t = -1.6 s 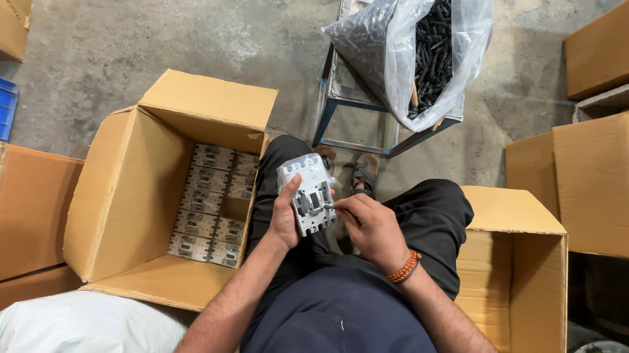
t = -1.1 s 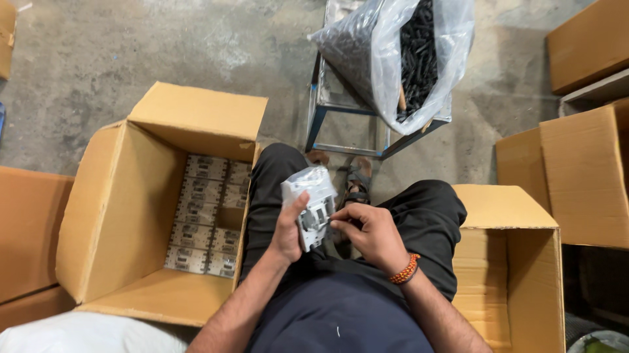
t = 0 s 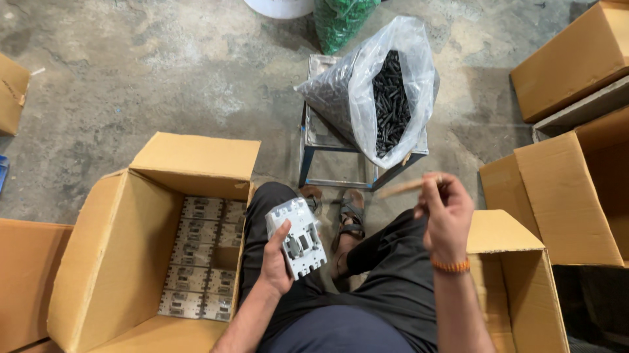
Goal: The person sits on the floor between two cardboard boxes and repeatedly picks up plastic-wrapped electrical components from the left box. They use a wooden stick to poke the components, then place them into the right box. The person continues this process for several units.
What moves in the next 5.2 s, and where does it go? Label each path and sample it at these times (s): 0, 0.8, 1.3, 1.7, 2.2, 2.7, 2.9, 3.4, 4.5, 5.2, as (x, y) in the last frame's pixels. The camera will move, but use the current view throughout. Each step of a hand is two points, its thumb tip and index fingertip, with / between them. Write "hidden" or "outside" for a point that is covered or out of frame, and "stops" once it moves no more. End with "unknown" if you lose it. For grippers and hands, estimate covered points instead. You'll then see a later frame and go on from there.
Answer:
plastic-wrapped white breaker housing: (298, 240) (304, 242) (308, 246) (305, 241) (309, 245) (310, 238) (320, 233) (340, 217) (348, 228) (357, 231)
wooden poking stick: (405, 187) (365, 251) (368, 254) (374, 252) (402, 143) (375, 127) stops
left hand: (286, 223)/(307, 220) (293, 225)/(314, 220) (300, 228)/(319, 224) (304, 236)/(301, 215) (281, 229)/(310, 215) (289, 228)/(311, 215) (302, 227)/(316, 215) (336, 229)/(313, 202) (338, 223)/(335, 217) (353, 233)/(352, 228)
right hand: (427, 181)/(425, 177) (371, 254)/(376, 239) (363, 266)/(360, 258) (370, 252)/(382, 244) (403, 160)/(412, 162) (344, 255)/(333, 238) (338, 253)/(332, 234) (351, 259)/(355, 230) (369, 244)/(367, 228) (378, 246)/(388, 221)

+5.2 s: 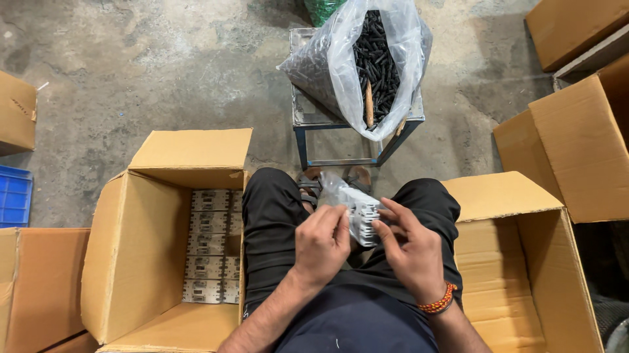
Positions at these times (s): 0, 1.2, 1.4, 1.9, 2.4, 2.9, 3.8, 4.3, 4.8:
plastic-wrapped white breaker housing: (352, 212) (353, 225) (357, 220) (335, 240) (321, 257) (368, 233) (494, 225) (505, 232) (505, 232)
left hand: (347, 214)/(346, 209) (341, 220)/(347, 218) (343, 220)/(352, 218) (353, 276)/(344, 236) (329, 251)/(315, 236) (312, 222)/(319, 222) (296, 215)/(292, 215) (309, 217)/(303, 217) (202, 234)/(204, 236)
right hand: (376, 225)/(384, 199) (402, 230)/(385, 209) (365, 262)/(364, 206) (344, 224)/(329, 222) (335, 235)/(319, 234) (392, 222)/(384, 214) (511, 225)/(505, 225) (521, 239)/(518, 233) (437, 214)/(452, 207)

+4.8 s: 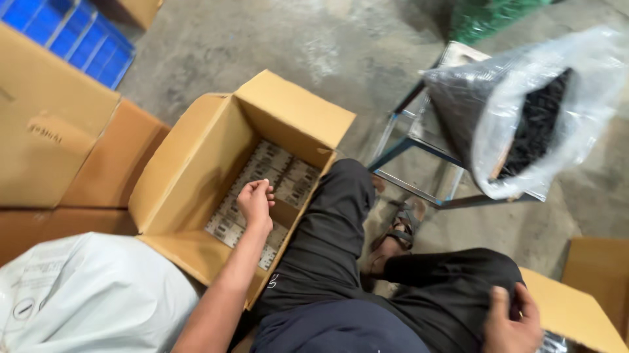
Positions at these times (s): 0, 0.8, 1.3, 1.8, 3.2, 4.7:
plastic-wrapped white breaker housing: (292, 191) (293, 204) (266, 168) (383, 234) (402, 264) (358, 238)
left hand: (265, 182)/(266, 185) (286, 188)/(278, 193) (253, 170)/(250, 167) (365, 234)/(373, 212) (369, 214)/(376, 220) (362, 235)/(378, 217)
right hand: (501, 291)/(520, 293) (458, 267)/(485, 258) (461, 261)/(487, 251) (421, 265)/(408, 238) (441, 294)/(439, 276) (395, 272)/(387, 261)

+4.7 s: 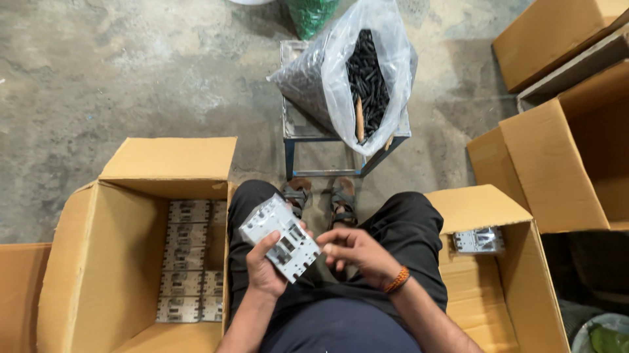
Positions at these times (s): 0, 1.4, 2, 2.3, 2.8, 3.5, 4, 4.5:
plastic-wrapped white breaker housing: (282, 238) (291, 236) (296, 237) (296, 237) (302, 240) (283, 238) (288, 236) (292, 236)
wooden poking stick: (360, 120) (360, 120) (360, 120) (360, 120) (360, 120) (360, 115) (380, 209) (351, 241)
small black plastic pin: hidden (341, 223) (324, 245) (327, 244) (322, 252) hidden hidden hidden
left hand: (276, 235)/(289, 211) (285, 222)/(304, 217) (288, 222)/(303, 212) (288, 221)/(304, 209) (301, 229)/(307, 216) (276, 227)/(293, 212) (278, 220)/(297, 214) (281, 221)/(302, 211)
right hand: (326, 249)/(318, 243) (351, 222)/(347, 222) (337, 244)/(334, 237) (340, 244)/(339, 237) (328, 255)/(329, 247) (360, 127)/(369, 129) (400, 198)/(398, 192) (365, 237)/(368, 224)

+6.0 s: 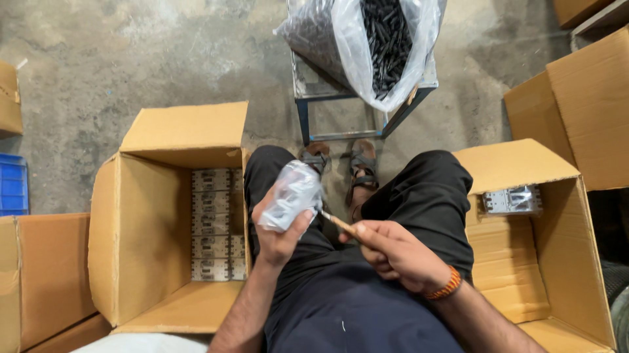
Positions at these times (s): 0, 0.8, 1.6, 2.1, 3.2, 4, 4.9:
plastic-wrapped white breaker housing: (292, 197) (308, 199) (335, 188) (334, 190) (372, 219) (342, 233) (503, 241)
wooden poking stick: (346, 227) (370, 72) stops
left hand: (307, 211)/(300, 181) (270, 193)/(311, 173) (316, 182)/(303, 170) (327, 189)/(324, 178) (373, 223)/(357, 186) (339, 205)/(333, 199) (258, 188)/(248, 188)
right hand: (362, 231)/(347, 246) (340, 219)/(329, 207) (349, 229)/(357, 200) (354, 223)/(360, 202) (368, 202)/(356, 196) (349, 229)/(344, 218) (518, 241)/(513, 239)

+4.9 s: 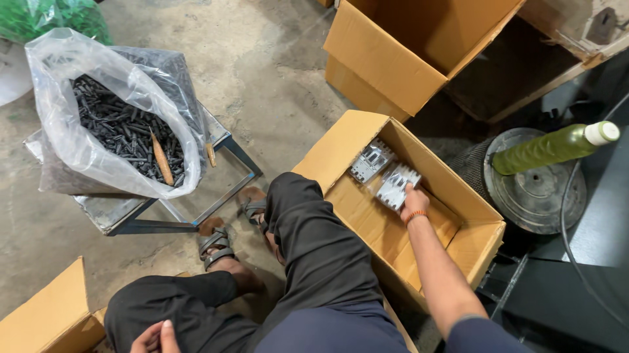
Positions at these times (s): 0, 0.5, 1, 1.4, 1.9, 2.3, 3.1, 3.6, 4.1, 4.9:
plastic-wrapped white breaker housing: (398, 187) (388, 169) (385, 166) hidden hidden hidden (395, 173) stops
plastic-wrapped white breaker housing: outside outside outside outside outside outside (189, 343) (246, 327) (258, 318) (241, 293)
left hand: (166, 317)/(158, 324) (179, 312)/(176, 317) (159, 328)/(159, 331) outside outside outside (174, 342)/(152, 326) (198, 332)/(186, 330) (244, 345)/(229, 337) (207, 284)/(207, 287)
right hand: (408, 178)/(404, 178) (396, 168)/(415, 161) (361, 173)/(368, 148) (318, 173)/(332, 159) (273, 226)/(274, 187) (274, 227)/(277, 188) (225, 335)/(210, 313) (282, 301)/(271, 294) (287, 293)/(278, 285) (278, 282)/(265, 266)

